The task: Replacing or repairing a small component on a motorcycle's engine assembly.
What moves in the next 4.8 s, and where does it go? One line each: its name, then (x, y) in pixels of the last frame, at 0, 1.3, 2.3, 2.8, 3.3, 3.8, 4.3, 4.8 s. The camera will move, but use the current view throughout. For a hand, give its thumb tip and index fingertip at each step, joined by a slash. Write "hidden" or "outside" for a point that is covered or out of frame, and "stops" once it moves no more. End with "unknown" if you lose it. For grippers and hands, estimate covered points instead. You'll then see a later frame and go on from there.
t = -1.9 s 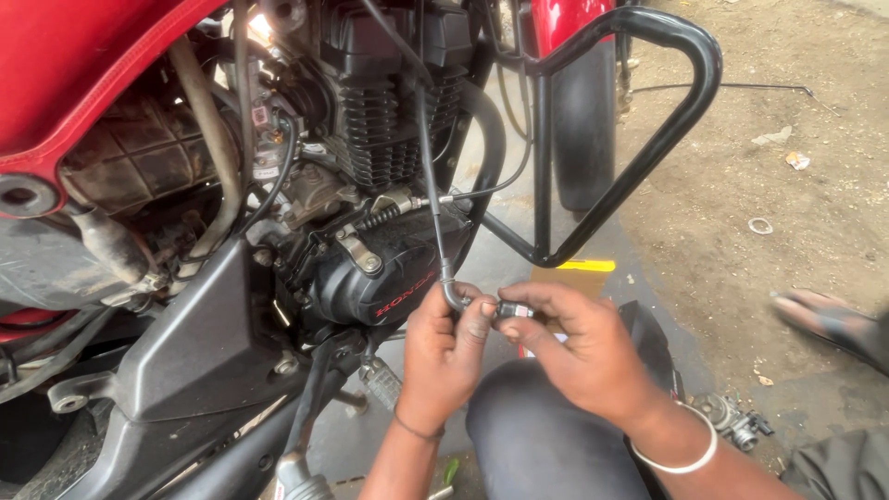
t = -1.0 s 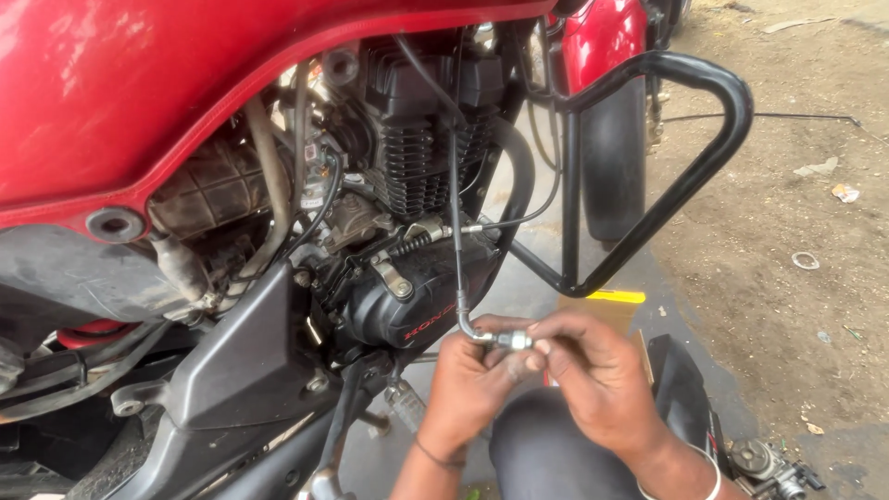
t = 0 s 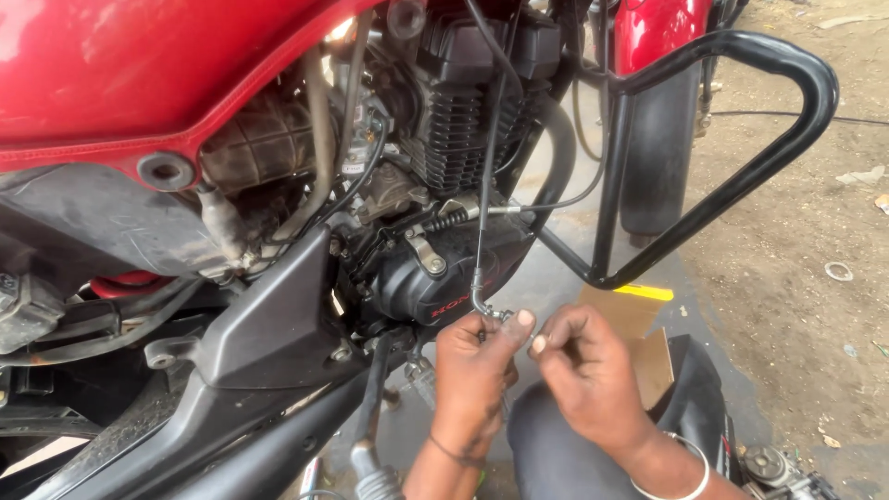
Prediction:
black cable with elbow and metal nut: (479, 271) (499, 274) (490, 274) (491, 273) (495, 268) (502, 263) (508, 242) (514, 244)
left hand: (527, 322)/(510, 339) (520, 333)/(535, 321) (486, 307)/(507, 313) (493, 310)/(509, 315) (488, 303)/(511, 312) (490, 287)/(520, 295) (518, 254)/(510, 284) (526, 255)/(512, 286)
right hand: (542, 349)/(556, 345) (542, 341)/(525, 322) (526, 344)/(514, 315) (531, 333)/(525, 300) (529, 338)/(514, 315) (536, 323)/(525, 294) (551, 320)/(540, 287) (551, 328)/(537, 318)

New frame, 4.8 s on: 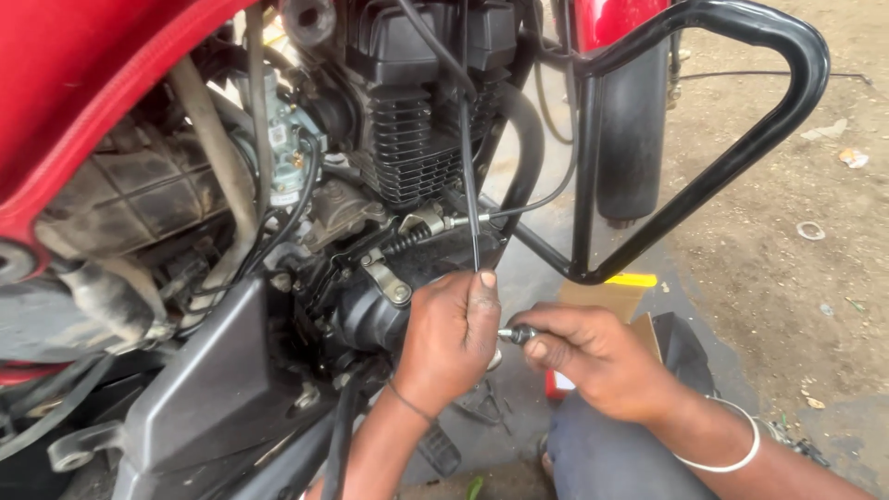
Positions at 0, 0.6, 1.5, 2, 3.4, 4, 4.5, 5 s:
black cable with elbow and metal nut: (476, 258) (471, 254) (474, 259) (484, 262) (491, 264) (472, 250) (499, 255) (480, 247)
left hand: (490, 276)/(478, 310) (486, 275)/(483, 308) (483, 277)/(476, 306) (496, 282)/(490, 299) (498, 282)/(491, 311) (475, 266)/(483, 307) (508, 272)/(501, 308) (489, 265)/(491, 297)
right hand: (527, 349)/(511, 336) (527, 334)/(516, 307) (519, 343)/(515, 318) (524, 347)/(520, 322) (520, 347)/(506, 350) (507, 342)/(505, 320) (526, 334)/(514, 349) (512, 338)/(510, 312)

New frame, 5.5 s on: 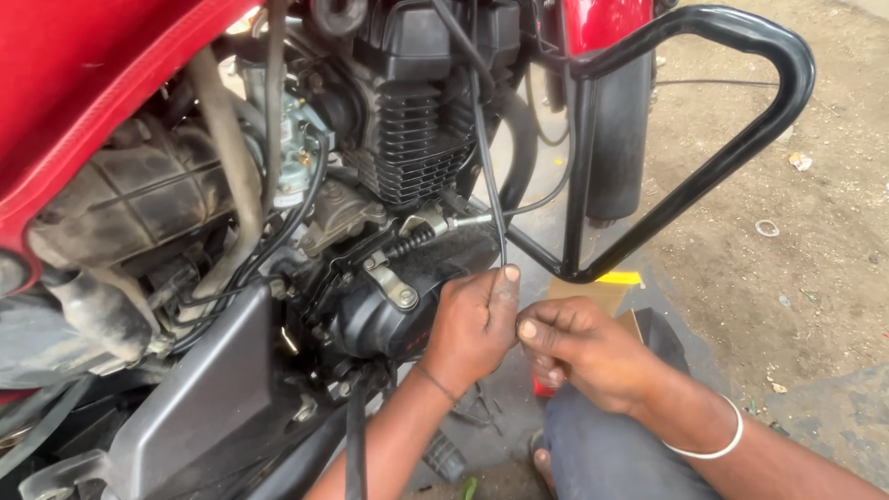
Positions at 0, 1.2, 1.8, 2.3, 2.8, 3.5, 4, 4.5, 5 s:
black cable with elbow and metal nut: (503, 253) (490, 254) (487, 249) (487, 250) (474, 272) (461, 274) (457, 283) (465, 284) (458, 279)
small brass plunger: hidden hidden hidden hidden hidden (490, 396) (510, 392) (514, 390) (506, 384)
small thin coil spring: hidden hidden hidden hidden hidden hidden (534, 318) (547, 318) (559, 317)
left hand: (513, 274)/(504, 304) (510, 274)/(498, 304) (496, 270)/(491, 311) (495, 279)/(490, 319) (523, 331)/(516, 335) (471, 332)/(492, 344) (466, 321)/(512, 326) (471, 324)/(513, 332) (480, 313)/(516, 307)
right hand: (523, 325)/(523, 350) (533, 331)/(534, 346) (530, 338)/(532, 317) (565, 346)/(552, 334) (563, 356)/(551, 336) (535, 336)/(523, 325) (544, 365)/(548, 334) (515, 375)/(518, 349) (569, 334)/(567, 317)

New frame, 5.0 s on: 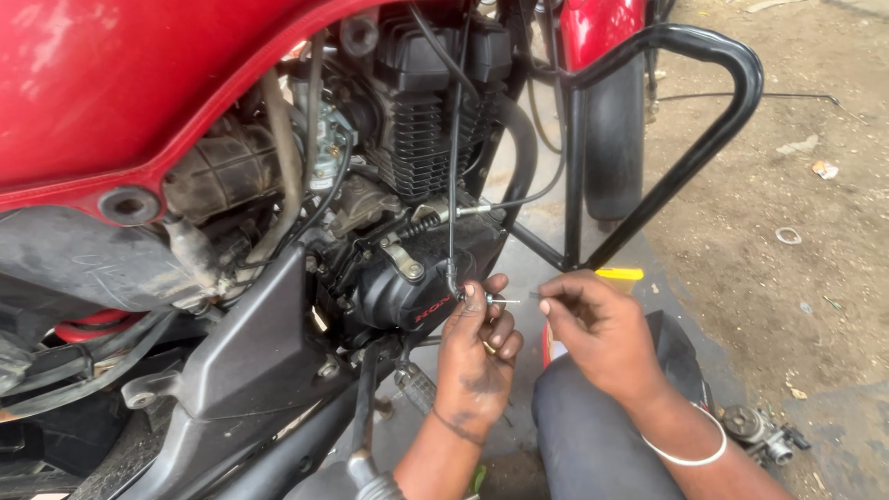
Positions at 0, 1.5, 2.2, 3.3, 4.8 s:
black cable with elbow and metal nut: (451, 260) (469, 258) stops
small brass plunger: (489, 347) hidden hidden (500, 338) (543, 293)
left hand: (467, 287)/(501, 286) (493, 280)/(523, 287) (492, 276)/(524, 286) (489, 275)/(521, 285) (531, 296)/(522, 284)
right hand: (545, 309)/(543, 294) (528, 311)/(529, 290) (529, 309)/(529, 273) (508, 353)/(508, 326) (547, 305)/(545, 293)

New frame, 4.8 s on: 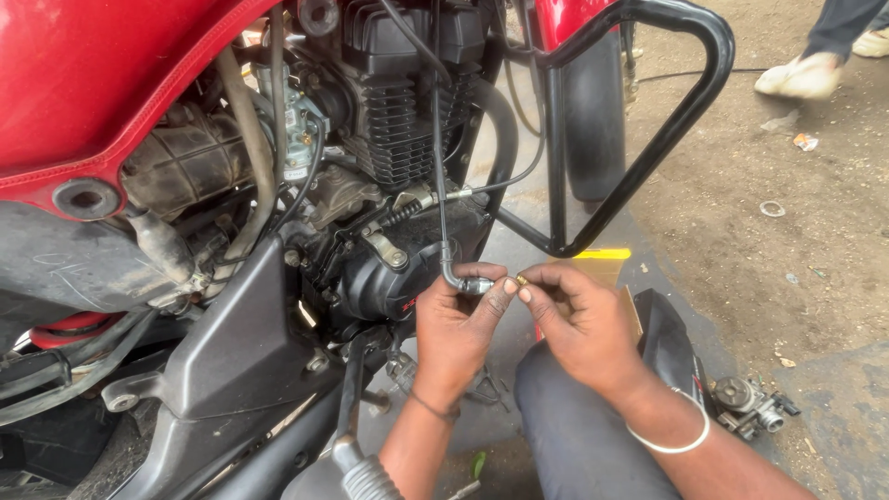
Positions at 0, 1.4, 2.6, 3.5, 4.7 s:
small brass plunger: (521, 281) (527, 280) (523, 276) (517, 287) (504, 292)
left hand: (508, 285)/(499, 273) (509, 286)/(497, 269) (511, 282)/(502, 273) (507, 291)/(499, 288) (495, 293)/(485, 291)

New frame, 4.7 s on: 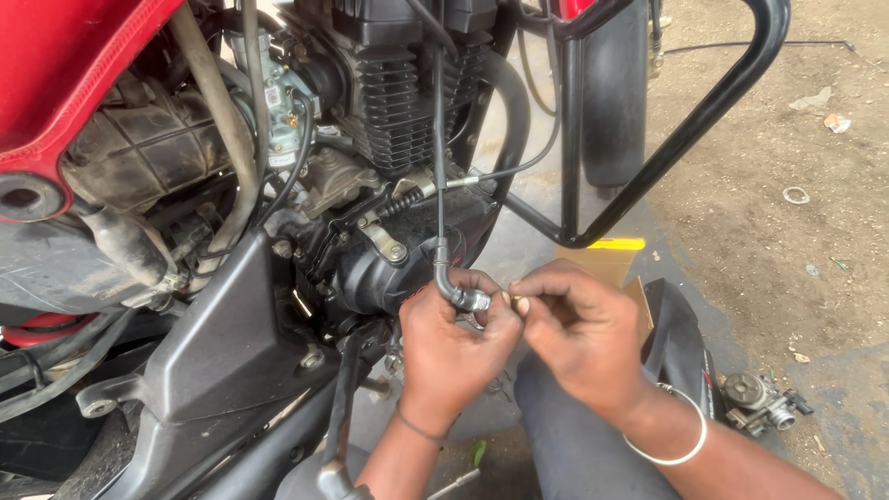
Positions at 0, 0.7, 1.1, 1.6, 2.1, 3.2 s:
black cable with elbow and metal nut: (442, 243) (426, 248) (433, 247) (435, 245) (433, 248) (424, 247)
small brass plunger: (515, 299) (508, 307) (516, 318) (512, 312) (506, 306) (495, 302)
left hand: (505, 300)/(494, 297) (485, 315)/(483, 308) (491, 327)/(493, 323) (493, 328)/(493, 323) (490, 332)/(493, 317) (485, 316)/(477, 303)
right hand: (523, 312)/(518, 289) (515, 317)/(500, 305) (516, 327)/(511, 320) (513, 320)/(507, 313) (512, 308)/(503, 297) (497, 311)/(492, 296)

